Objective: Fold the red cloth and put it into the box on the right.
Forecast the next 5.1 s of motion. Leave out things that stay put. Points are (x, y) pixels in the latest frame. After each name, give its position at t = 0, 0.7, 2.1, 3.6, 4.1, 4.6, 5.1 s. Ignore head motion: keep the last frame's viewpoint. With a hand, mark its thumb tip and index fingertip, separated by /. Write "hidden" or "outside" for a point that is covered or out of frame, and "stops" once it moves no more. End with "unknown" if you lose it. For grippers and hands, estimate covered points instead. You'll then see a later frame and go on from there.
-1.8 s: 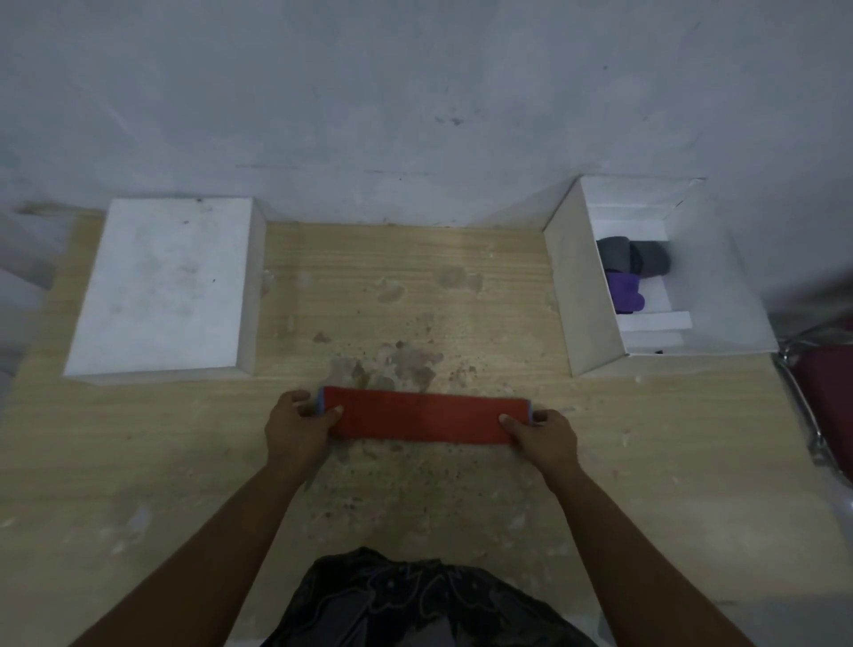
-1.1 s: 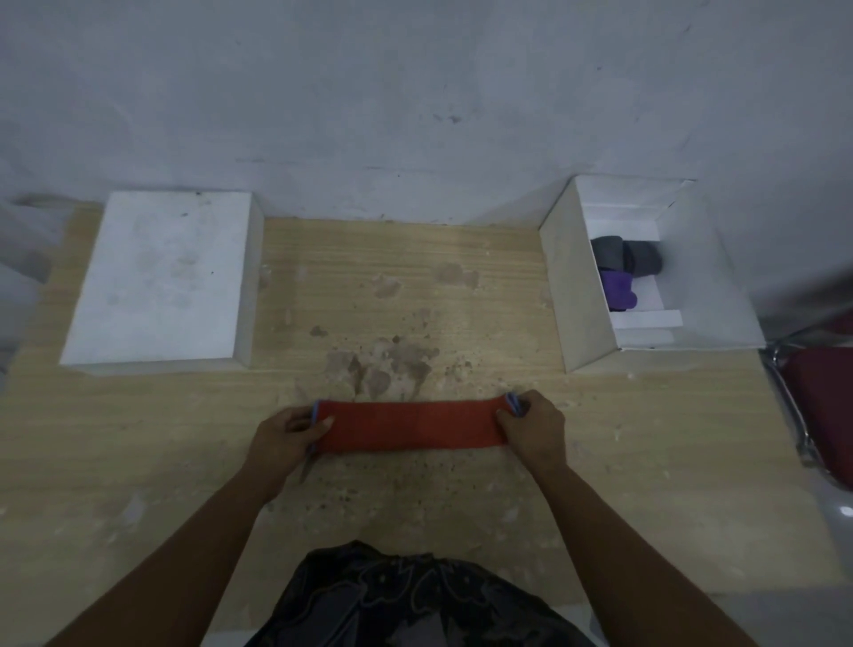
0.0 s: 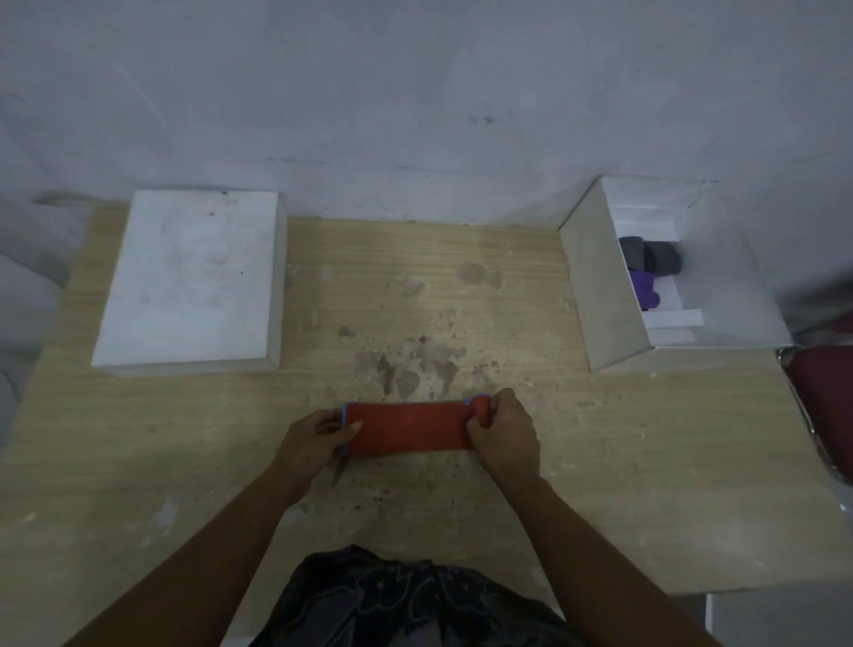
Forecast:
red cloth with blue trim: (414, 427) (405, 425) (413, 425) (707, 272) (679, 275) (674, 276) (664, 274)
left hand: (359, 422)/(351, 415) (358, 424)/(352, 416) (390, 414)/(391, 413) (656, 264)/(630, 257) (646, 267)/(627, 256) stops
right hand: (470, 417)/(491, 411) (441, 415)/(468, 415) (420, 423)/(430, 407) (706, 280)/(736, 275) (689, 279)/(705, 285) (682, 290)/(693, 270) (670, 296)/(682, 271)

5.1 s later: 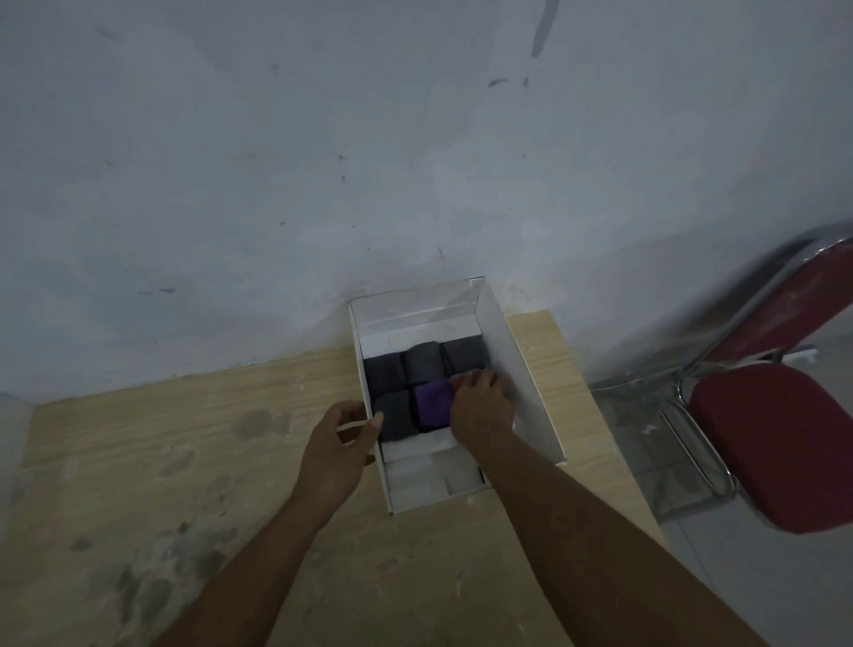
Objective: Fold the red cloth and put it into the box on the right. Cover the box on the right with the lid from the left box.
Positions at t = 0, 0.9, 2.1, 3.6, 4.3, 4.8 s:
red cloth with blue trim: (457, 382) (434, 406) (434, 406) (434, 406) hidden hidden
white open-top cardboard box: (441, 395) (413, 426) (138, 597) outside stops
white box lid: (11, 447) (11, 447) (11, 447) (87, 431) (298, 410) (292, 413)
left hand: (377, 411)/(368, 404) (348, 476)/(359, 441) outside outside outside outside
right hand: (465, 408)/(478, 373) (509, 435)/(502, 441) (206, 598)/(258, 544) outside outside/(241, 575) outside/(254, 579)

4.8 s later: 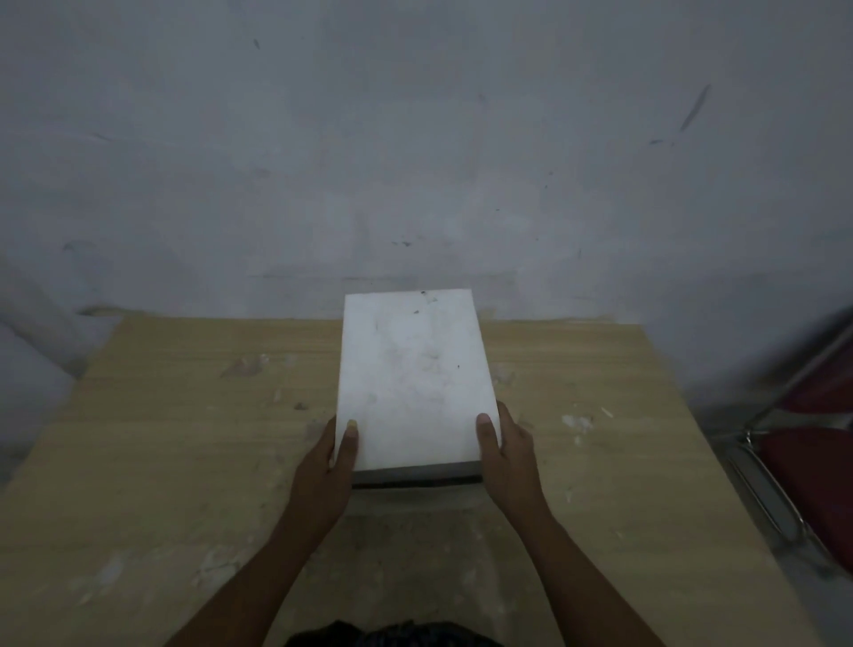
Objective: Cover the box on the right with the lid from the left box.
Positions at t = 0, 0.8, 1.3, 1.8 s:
white open-top cardboard box: (418, 494) (418, 494) (411, 486) (404, 412)
white box lid: (413, 378) (413, 403) (413, 406) (411, 364)
left hand: (355, 428)/(342, 412) (357, 453)/(332, 421) (351, 425)/(343, 419) (354, 366)/(355, 355)
right hand: (482, 413)/(478, 398) (475, 443)/(481, 418) (473, 433)/(475, 419) (463, 373)/(465, 364)

